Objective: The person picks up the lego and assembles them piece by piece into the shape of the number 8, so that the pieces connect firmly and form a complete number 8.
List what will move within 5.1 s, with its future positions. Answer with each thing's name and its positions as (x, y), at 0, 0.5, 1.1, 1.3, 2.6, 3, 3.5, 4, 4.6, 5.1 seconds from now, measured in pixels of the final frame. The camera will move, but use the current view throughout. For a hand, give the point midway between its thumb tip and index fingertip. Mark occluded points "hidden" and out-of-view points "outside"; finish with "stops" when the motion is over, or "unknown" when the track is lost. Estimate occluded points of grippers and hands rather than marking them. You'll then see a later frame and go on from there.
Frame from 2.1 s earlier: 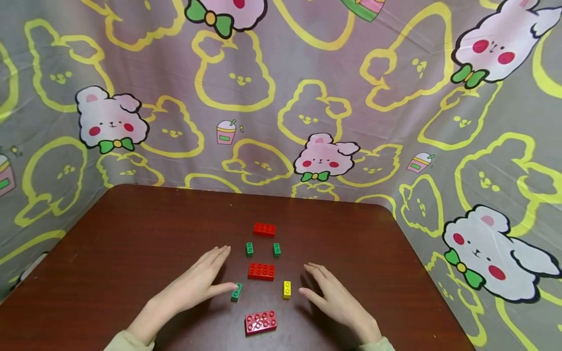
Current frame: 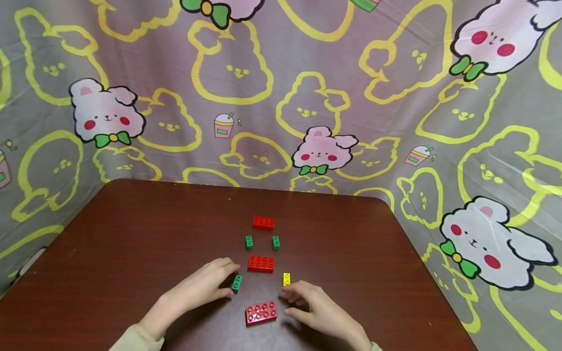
small green lego brick: (236, 284) (237, 283) (237, 283) (237, 283) (237, 290) (240, 296) (247, 303) (249, 308) stops
left hand: (236, 282) (237, 286) (236, 288) (236, 288) (237, 295) (240, 302) (245, 310) (247, 314) stops
right hand: (281, 305) (277, 309) (271, 312) (271, 313) stops

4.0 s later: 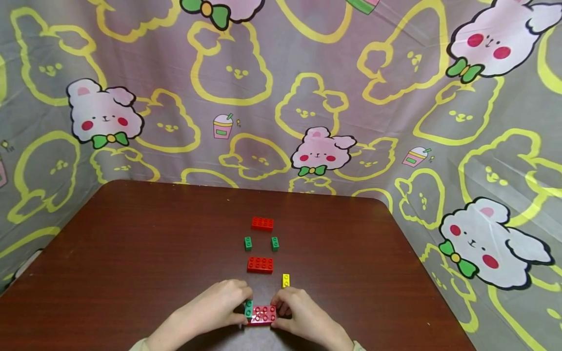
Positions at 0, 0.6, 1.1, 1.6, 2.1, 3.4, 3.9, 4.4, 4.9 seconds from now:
right hand: (271, 319) (271, 319) (271, 319) (271, 319) (271, 318) (270, 318) (271, 316) (280, 301) (284, 289)

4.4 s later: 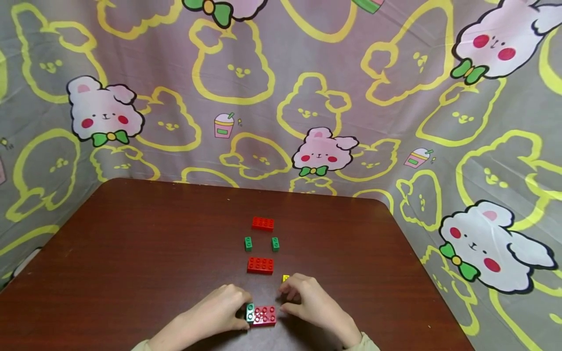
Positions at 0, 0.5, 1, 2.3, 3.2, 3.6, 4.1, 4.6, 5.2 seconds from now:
small yellow lego brick: (285, 279) (285, 279) (286, 282) (286, 282) (285, 287) (284, 291) (284, 296) (283, 300) (281, 306)
right hand: (280, 303) (284, 290) (286, 285) (284, 286) (283, 291) (282, 295) (281, 300) (281, 303) (279, 310)

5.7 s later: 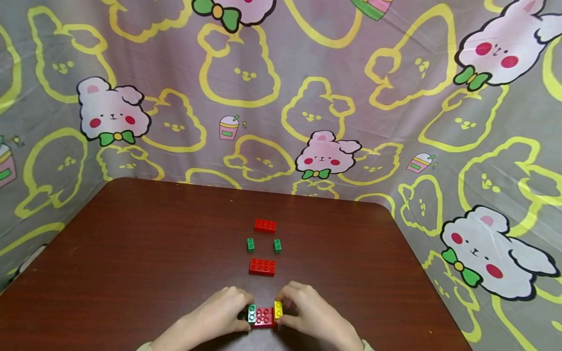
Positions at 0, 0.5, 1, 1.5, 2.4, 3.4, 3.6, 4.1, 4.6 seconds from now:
left hand: (249, 324) (249, 325) (248, 324) (249, 324) (249, 325) (248, 298) (248, 286) (251, 267) (252, 265)

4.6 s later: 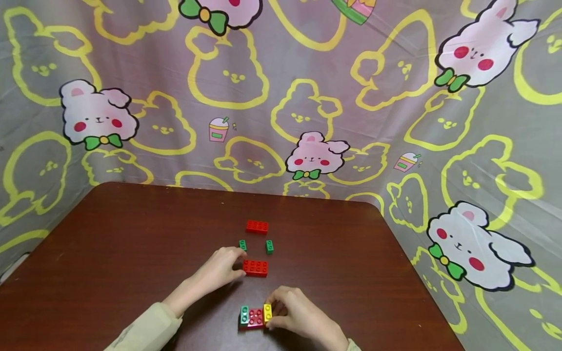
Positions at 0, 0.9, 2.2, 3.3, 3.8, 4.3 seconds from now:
red 2x4 lego brick: (255, 268) (255, 268) (254, 268) (256, 277) (254, 285) (255, 293)
left hand: (245, 267) (246, 268) (245, 269) (246, 278) (244, 286) (246, 295)

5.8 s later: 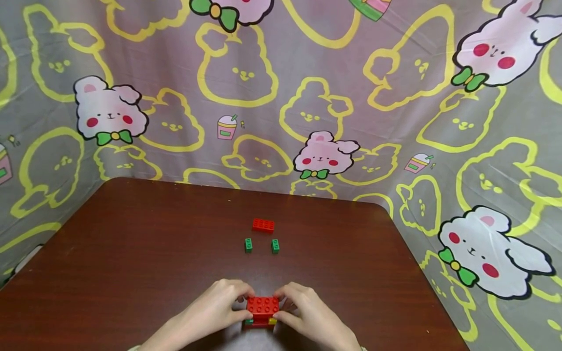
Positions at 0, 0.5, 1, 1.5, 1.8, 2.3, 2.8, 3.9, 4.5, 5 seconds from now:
left hand: (253, 309) (252, 313) (252, 314) (252, 314) (251, 315) (251, 316) (251, 317) (249, 284) (244, 245) (247, 244)

